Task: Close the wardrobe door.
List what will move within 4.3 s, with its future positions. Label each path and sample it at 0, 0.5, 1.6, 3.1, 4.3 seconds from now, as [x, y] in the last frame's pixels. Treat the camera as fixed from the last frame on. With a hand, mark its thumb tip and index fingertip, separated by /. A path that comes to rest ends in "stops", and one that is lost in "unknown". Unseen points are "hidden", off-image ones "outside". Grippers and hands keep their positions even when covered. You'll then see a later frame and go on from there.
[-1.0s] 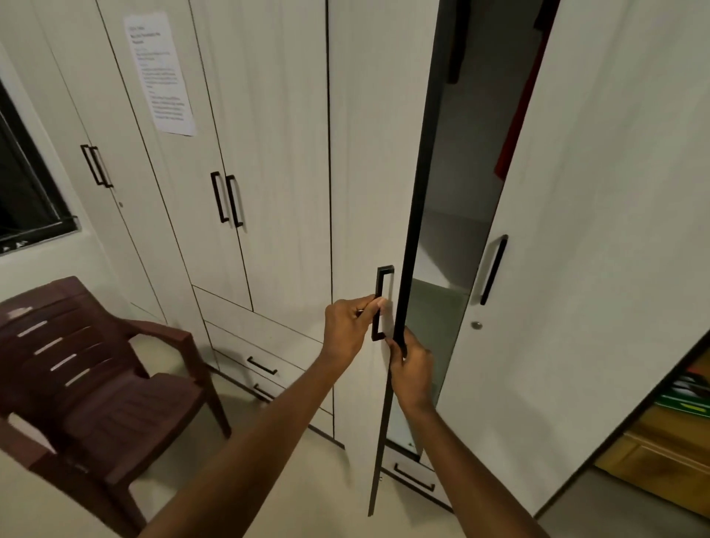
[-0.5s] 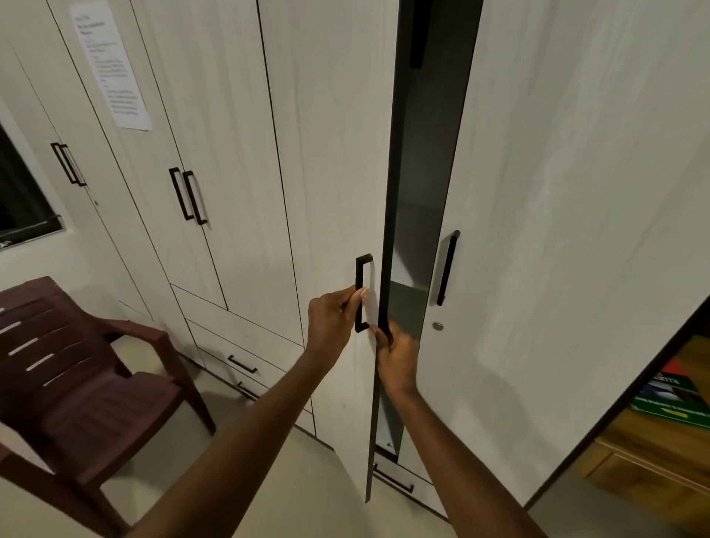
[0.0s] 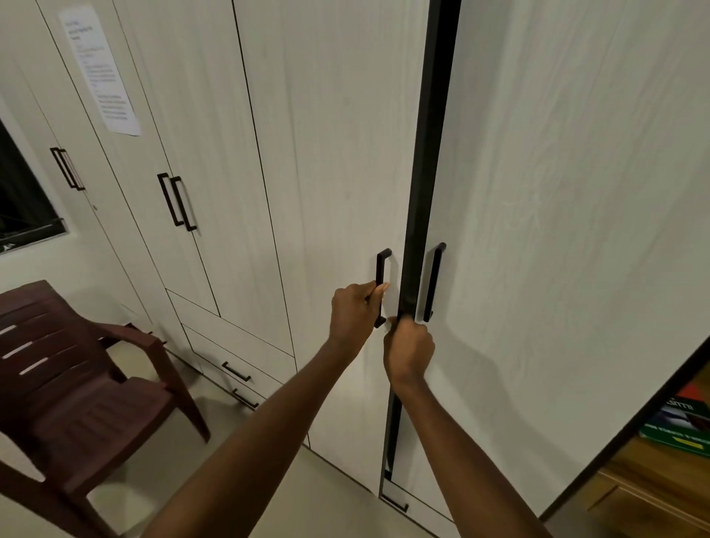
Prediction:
left hand: [383, 287]/[379, 298] [401, 272]/[392, 292] [365, 334]/[367, 315] outside outside
right hand: [392, 326]/[398, 324] [405, 328]/[405, 322] [409, 349]/[405, 333] [58, 441]/[59, 409] [70, 348]/[83, 340]

